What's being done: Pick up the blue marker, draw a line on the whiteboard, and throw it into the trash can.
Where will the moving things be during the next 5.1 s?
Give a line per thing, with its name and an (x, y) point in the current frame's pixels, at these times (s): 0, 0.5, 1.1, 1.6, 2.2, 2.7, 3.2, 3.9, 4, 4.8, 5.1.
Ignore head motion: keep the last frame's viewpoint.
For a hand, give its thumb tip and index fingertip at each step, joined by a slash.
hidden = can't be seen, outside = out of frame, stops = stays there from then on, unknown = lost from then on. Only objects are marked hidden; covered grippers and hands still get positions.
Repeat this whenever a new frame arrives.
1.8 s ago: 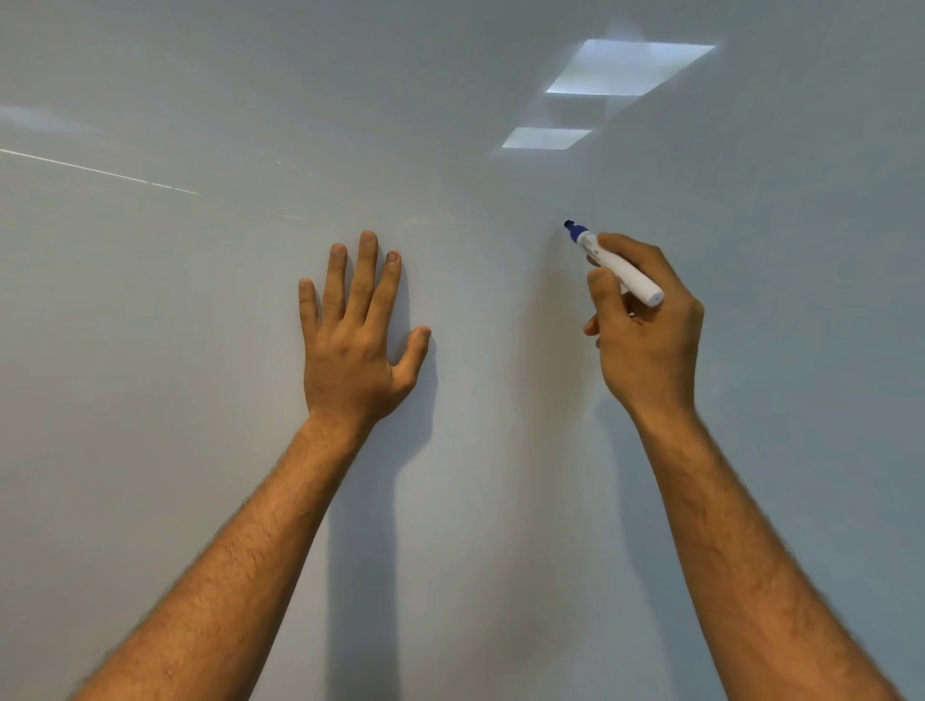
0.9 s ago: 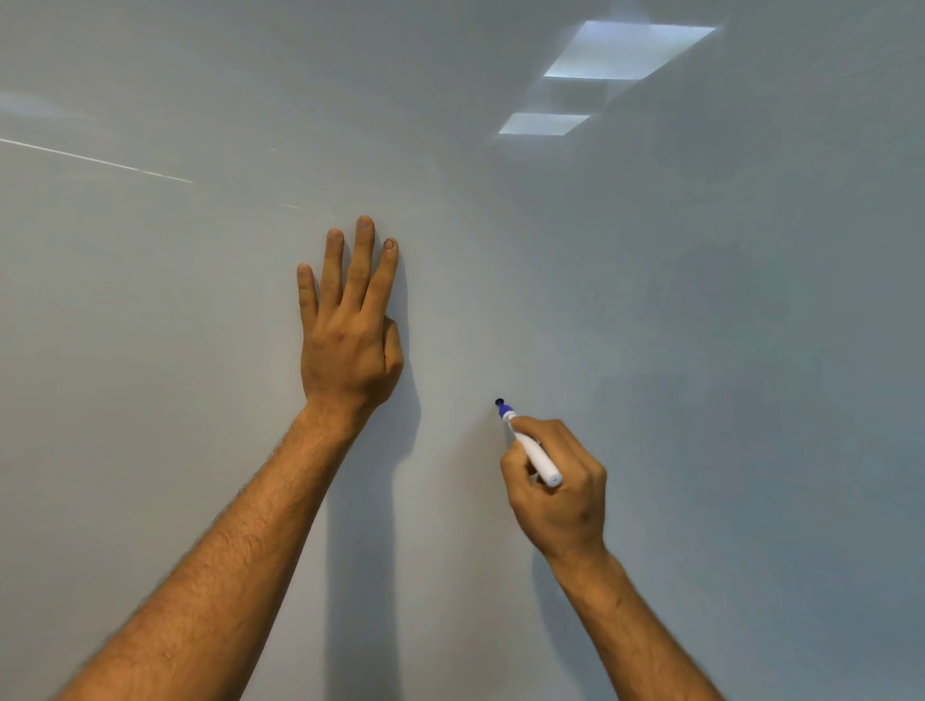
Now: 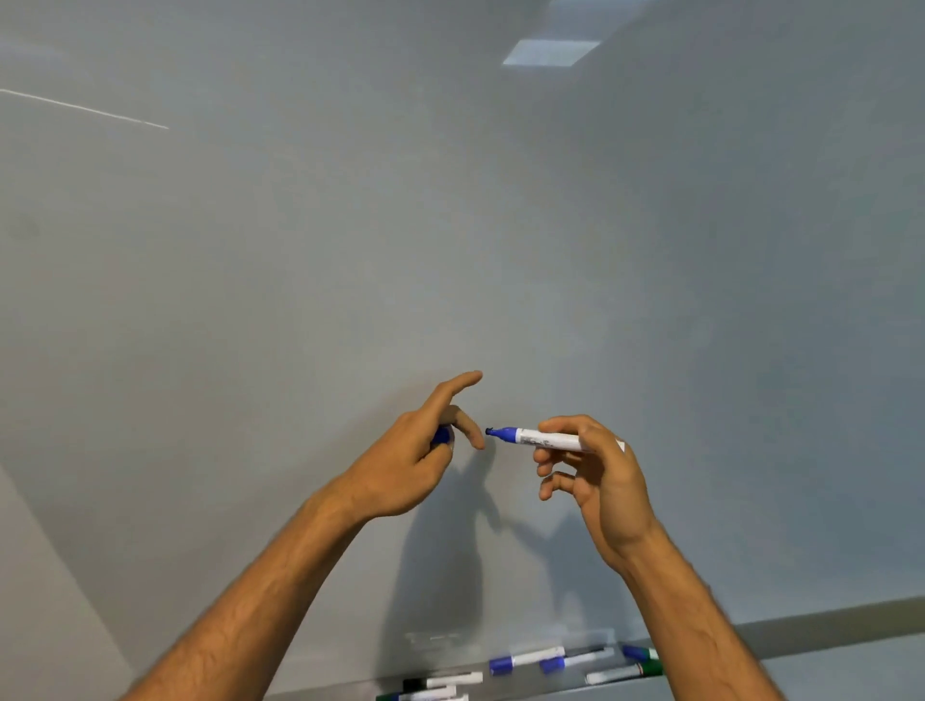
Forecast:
white marker with blue cap: (555, 441) (534, 469) (531, 488) (535, 506) (656, 559) (748, 663) outside outside outside outside outside
left hand: (444, 443)/(482, 375) (468, 486)/(493, 408) (485, 489)/(508, 422) (535, 508)/(539, 445) (664, 557)/(663, 521) (738, 670)/(742, 658) outside outside outside outside outside/(606, 693)
right hand: (575, 433)/(537, 434) (558, 455)/(549, 449) (551, 484)/(553, 464) (545, 490)/(538, 473) (667, 539)/(649, 548) (783, 673)/(762, 661) outside outside outside outside outside

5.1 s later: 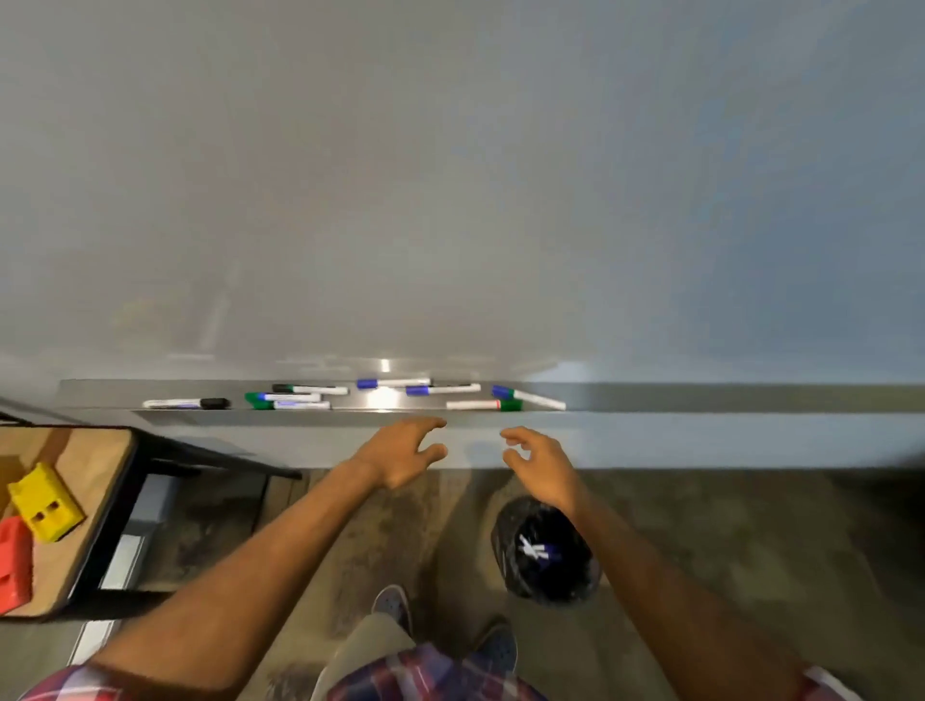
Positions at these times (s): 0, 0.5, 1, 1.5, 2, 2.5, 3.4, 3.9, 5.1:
white marker with blue cap: (395, 382) (395, 382) (395, 382) (380, 382) (395, 341) (365, 210) outside outside outside
left hand: (439, 443)/(438, 418) (311, 386)/(328, 393) (345, 394)/(352, 374) (334, 390)/(339, 371) (328, 355)/(336, 348) (282, 236)/(291, 267) unknown
right hand: (504, 452)/(498, 436) (403, 402)/(403, 396) (399, 395)/(407, 387) (412, 378)/(414, 371) (388, 325)/(371, 346) (315, 203)/(310, 222) outside unknown

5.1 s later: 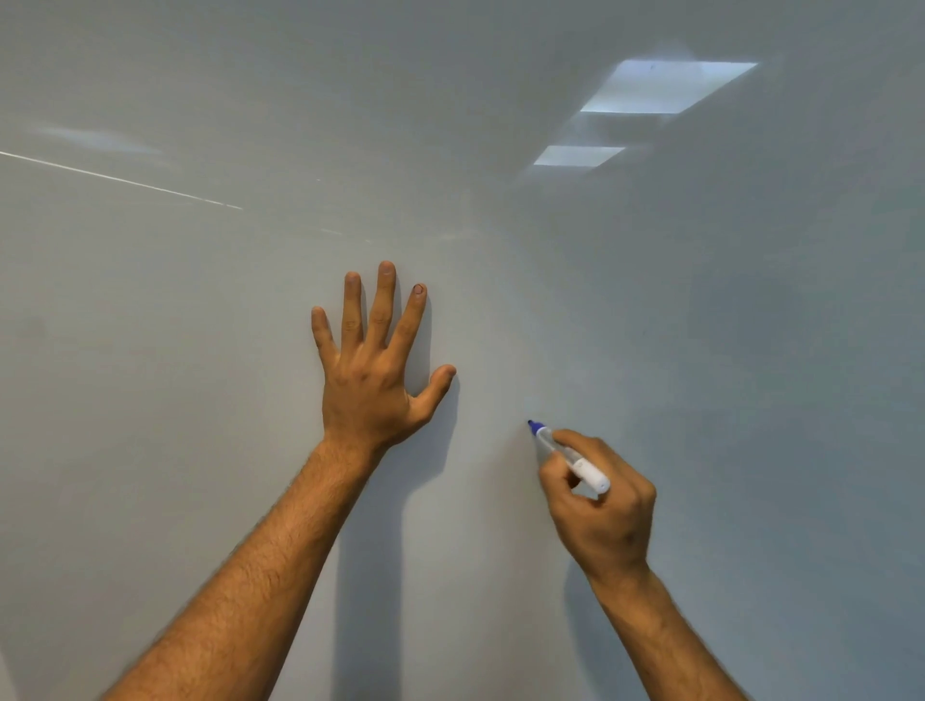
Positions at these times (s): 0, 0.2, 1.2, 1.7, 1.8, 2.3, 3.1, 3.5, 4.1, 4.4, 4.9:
white marker with blue cap: (569, 457) (537, 461) (574, 370) (507, 461) (543, 425) (552, 341) (519, 516) (577, 490) (507, 504) (477, 526) (486, 564)
left hand: (449, 360)/(411, 284) (447, 360)/(410, 283) (447, 360)/(409, 285) (445, 360)/(408, 286) (444, 361)/(408, 286) (443, 361)/(408, 287) (390, 369)/(407, 290) (368, 397)/(399, 331) (454, 564)/(443, 442) (472, 584)/(455, 461) (488, 608)/(475, 584)
right hand: (570, 453)/(557, 437) (535, 457)/(526, 438) (574, 373)/(567, 350) (512, 461)/(501, 443) (543, 428)/(531, 407) (547, 355)/(544, 325) (523, 527)/(511, 511) (579, 508)/(568, 498) (534, 501)/(504, 525) (492, 521)/(469, 536) (557, 519)/(507, 506)

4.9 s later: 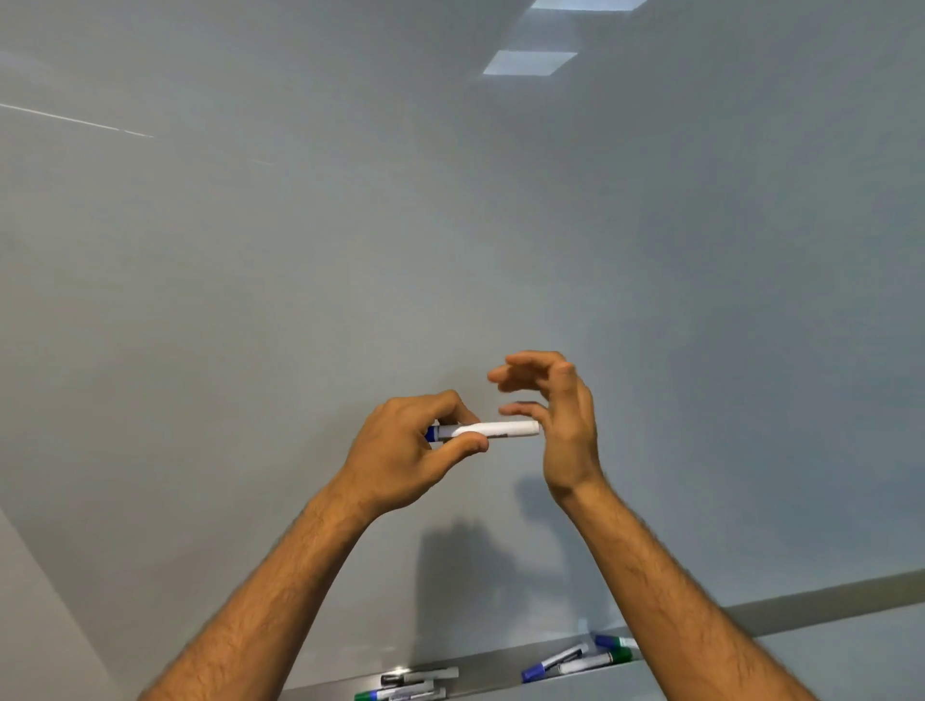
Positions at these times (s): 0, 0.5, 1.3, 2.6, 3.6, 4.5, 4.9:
white marker with blue cap: (481, 431) (550, 479) outside outside outside outside hidden
blue-capped marker with black label: (555, 662) (555, 662) (555, 662) (555, 662) (555, 662) (568, 605) (568, 520)
left hand: (495, 441)/(480, 431) (575, 490)/(559, 487) outside outside outside/(535, 670) (542, 616)/(544, 611) (549, 539)/(559, 528)
right hand: (548, 361)/(503, 367) (598, 394)/(540, 436) outside outside (598, 677)/(591, 654) (586, 586)/(580, 591) (579, 508)/(568, 517)

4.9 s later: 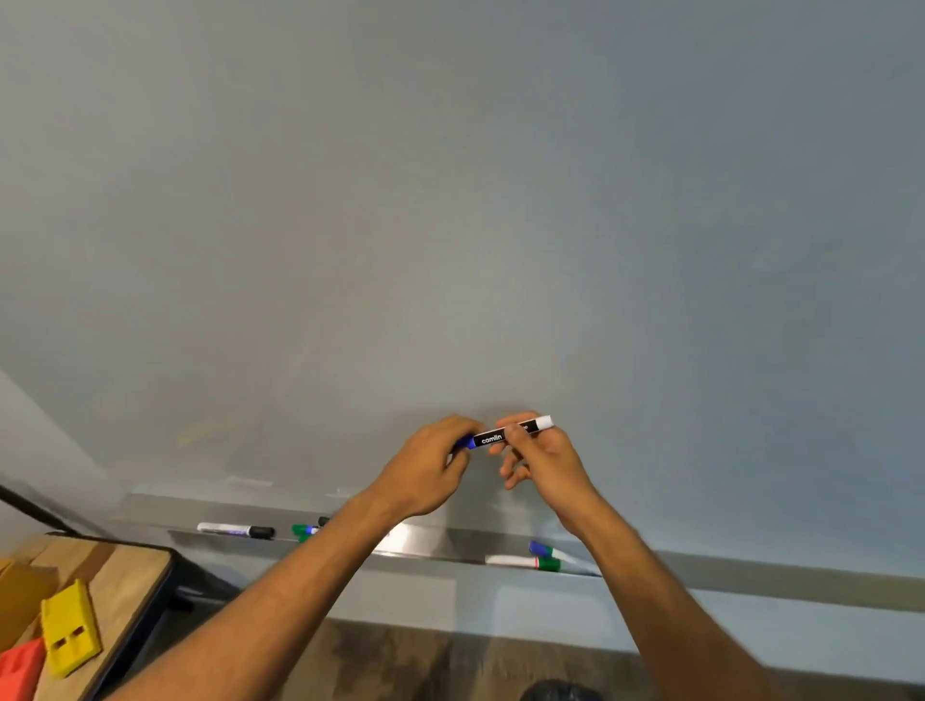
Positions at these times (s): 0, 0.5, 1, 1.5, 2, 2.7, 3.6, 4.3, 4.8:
blue-capped marker with black label: (503, 434) (488, 314) (487, 265) (479, 14) (409, 78) (415, 143) (461, 197) outside (425, 104)
left hand: (468, 448)/(485, 440) (459, 321)/(470, 314) outside outside outside outside outside outside outside
right hand: (510, 424)/(497, 431) (484, 293)/(469, 302) (488, 252)/(467, 251) outside (376, 58)/(384, 17) (402, 111)/(401, 77) (450, 181)/(443, 164) outside (404, 99)/(409, 49)

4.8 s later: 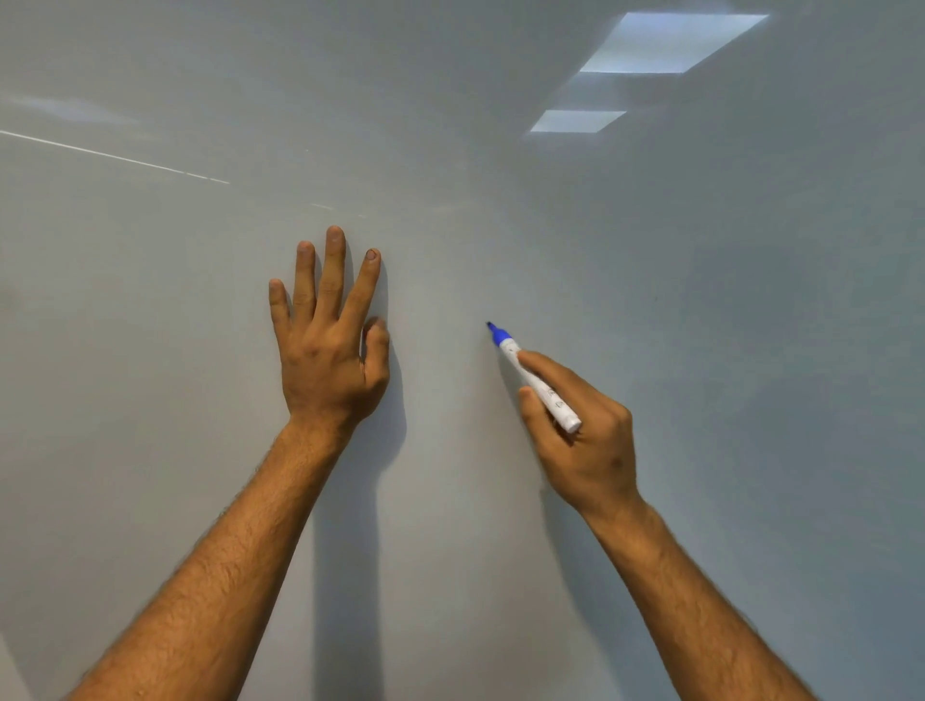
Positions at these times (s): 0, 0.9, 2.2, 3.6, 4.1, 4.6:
blue-capped marker with black label: (533, 379) (514, 485) (412, 601) outside outside outside
left hand: (371, 319)/(362, 248) (334, 346)/(349, 261) (354, 610)/(382, 521) outside outside outside
right hand: (534, 387)/(531, 353) (515, 489)/(506, 456) (453, 567)/(432, 582) outside outside outside

